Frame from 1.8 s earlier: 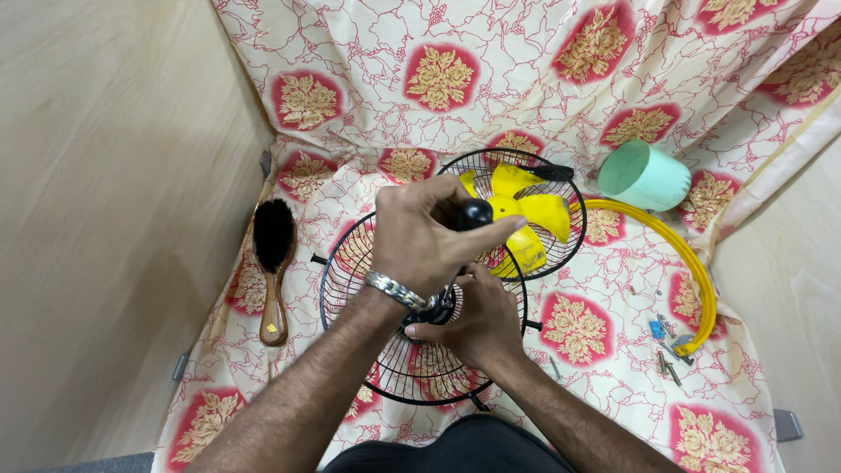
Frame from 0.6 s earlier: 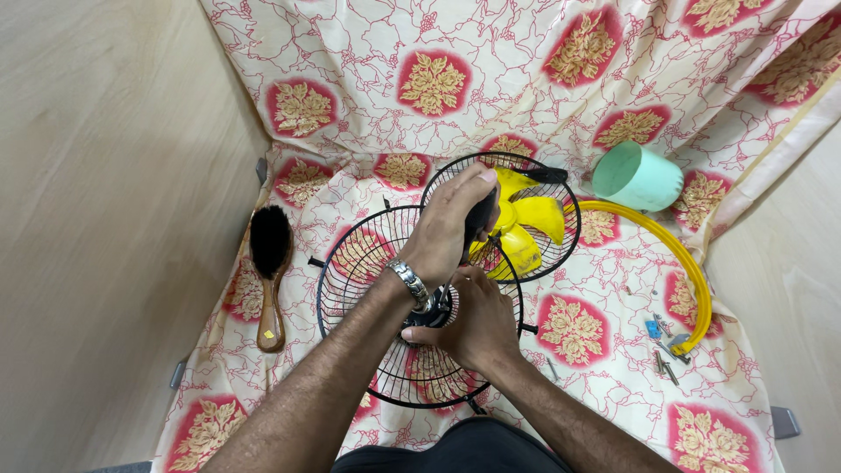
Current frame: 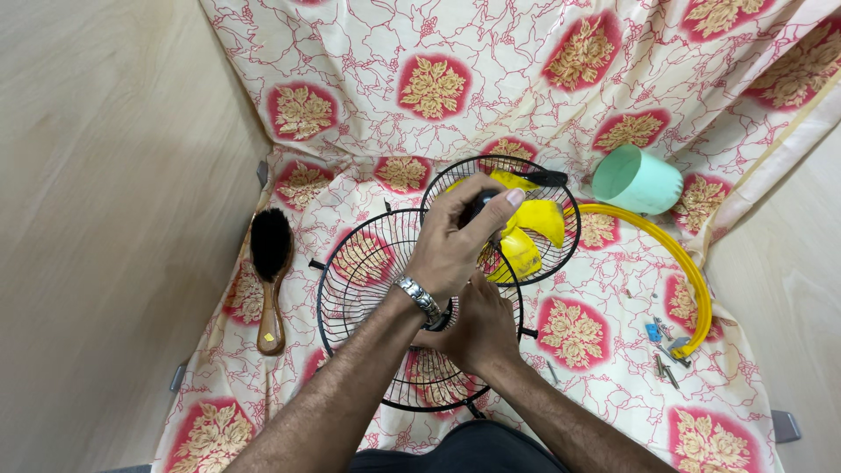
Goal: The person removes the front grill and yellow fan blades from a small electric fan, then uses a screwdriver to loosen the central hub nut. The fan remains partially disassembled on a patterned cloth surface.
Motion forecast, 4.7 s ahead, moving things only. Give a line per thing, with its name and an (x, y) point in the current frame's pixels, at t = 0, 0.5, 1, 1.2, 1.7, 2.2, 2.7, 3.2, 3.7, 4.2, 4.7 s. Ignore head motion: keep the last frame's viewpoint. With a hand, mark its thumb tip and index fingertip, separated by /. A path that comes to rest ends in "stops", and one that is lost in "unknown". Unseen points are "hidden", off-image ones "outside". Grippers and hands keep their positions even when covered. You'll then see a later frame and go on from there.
black-handled screwdriver: (470, 240) (464, 244) (452, 236) (449, 239) (441, 260) (457, 246) (461, 255) (475, 261) (479, 266) (458, 249) (460, 239)
left hand: (517, 198)/(514, 212) (516, 195)/(458, 218) (505, 196)/(487, 224) (506, 187)/(474, 231) (460, 216)/(470, 242) (496, 208)/(487, 234) (492, 206)/(482, 255) (508, 212)/(496, 248) (519, 232)/(522, 247) (490, 192)/(483, 238) (506, 196)/(505, 206)
right hand: (410, 338)/(457, 274) (410, 335)/(446, 273) (407, 342)/(452, 285) (407, 342)/(453, 286) (410, 340)/(448, 285) (422, 323)/(446, 288) (410, 341)/(448, 290) (430, 323)/(450, 296) (409, 340)/(447, 308) (407, 342)/(446, 282) (423, 328)/(451, 278)

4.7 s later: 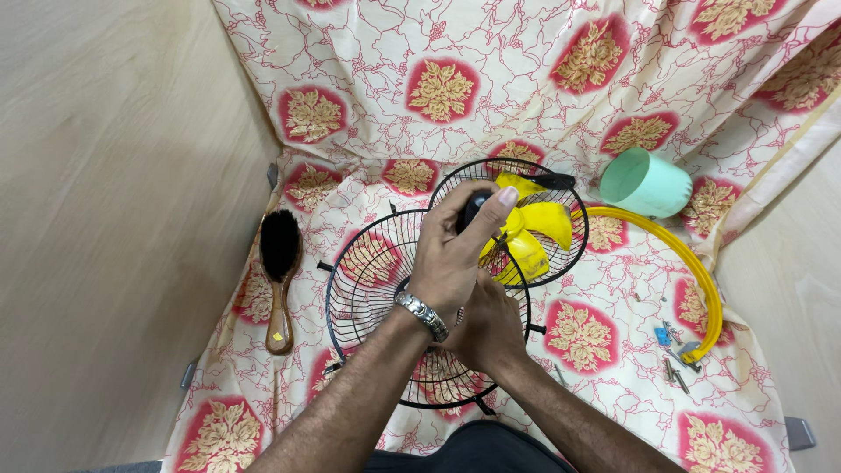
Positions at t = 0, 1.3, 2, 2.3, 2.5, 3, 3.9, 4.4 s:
left hand: (509, 198)/(509, 208) (495, 212)/(504, 233) (519, 212)/(466, 224) (493, 200)/(457, 213) (497, 205)/(465, 208) (522, 210)/(457, 215) (432, 348)/(408, 279) (443, 350)/(412, 280)
right hand: (427, 330)/(455, 280) (414, 342)/(457, 299) (415, 340)/(451, 285) (417, 332)/(442, 285) (421, 323)/(438, 283) (461, 258)/(473, 228) (439, 239)/(460, 236) (471, 250)/(466, 222)

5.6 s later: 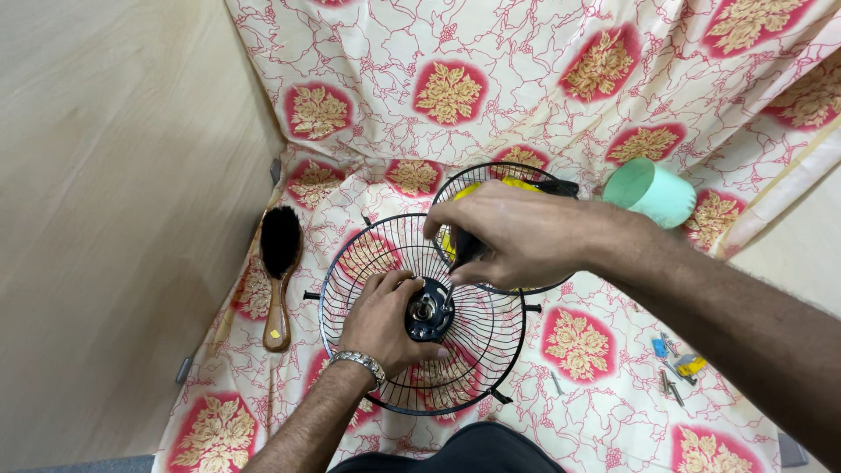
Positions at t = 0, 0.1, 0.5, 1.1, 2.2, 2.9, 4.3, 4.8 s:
left hand: (441, 361)/(418, 281) (441, 360)/(416, 281) (443, 360)/(415, 282) (437, 355)/(414, 279) (436, 356)/(409, 274) (436, 358)/(407, 267) stops
right hand: (453, 286)/(441, 237) (442, 255)/(476, 225) (454, 249)/(484, 235) (457, 272)/(452, 238) (424, 263)/(475, 239) (494, 252)/(469, 251) (478, 257)/(469, 246) (444, 254)/(457, 246)

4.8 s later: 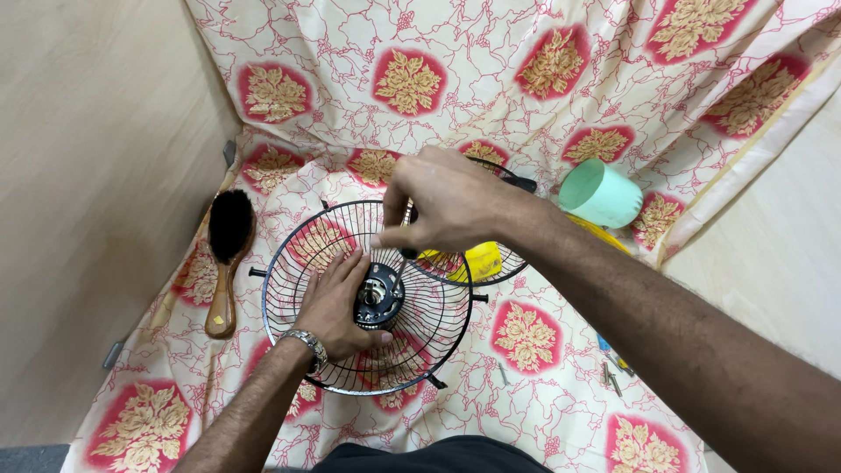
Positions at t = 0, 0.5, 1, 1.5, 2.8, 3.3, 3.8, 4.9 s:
right hand: (386, 240)/(401, 233) (405, 230)/(451, 206) (395, 262)/(412, 225) (400, 248)/(405, 238) (404, 250)/(376, 207) (404, 234)/(397, 205) (390, 248)/(388, 214) (377, 188)/(372, 182)

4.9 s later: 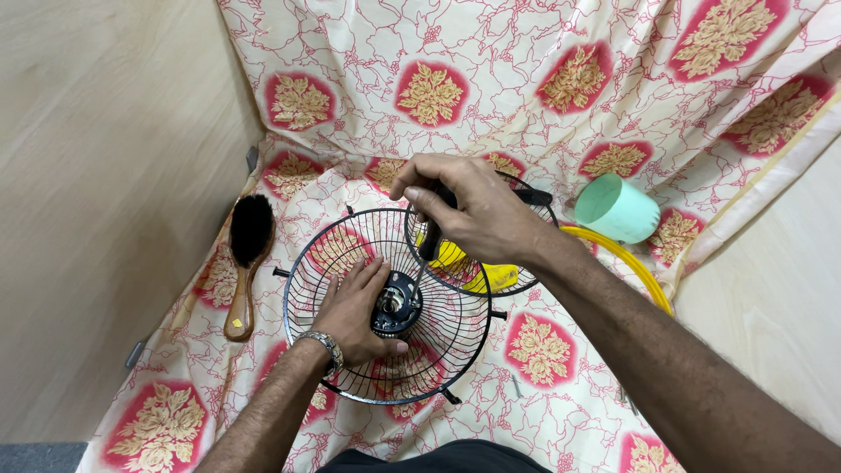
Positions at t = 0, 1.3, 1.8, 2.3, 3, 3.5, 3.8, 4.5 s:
right hand: (403, 200)/(398, 194) (427, 268)/(427, 228) (426, 244)/(443, 212) (431, 245)/(434, 228) (425, 236)/(427, 209) (426, 242)/(408, 198) (409, 212)/(417, 229) (426, 212)/(437, 188)

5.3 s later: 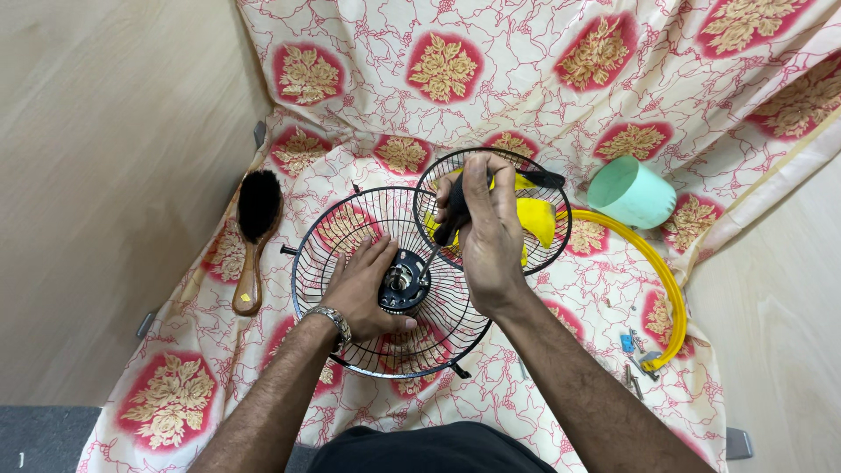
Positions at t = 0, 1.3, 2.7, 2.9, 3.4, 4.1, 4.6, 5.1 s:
right hand: (480, 164)/(462, 166) (464, 149)/(437, 165) (426, 190)/(447, 194) (423, 191)/(435, 187) (456, 162)/(420, 166) (461, 154)/(433, 175) (464, 150)/(435, 161) (460, 136)/(437, 155)

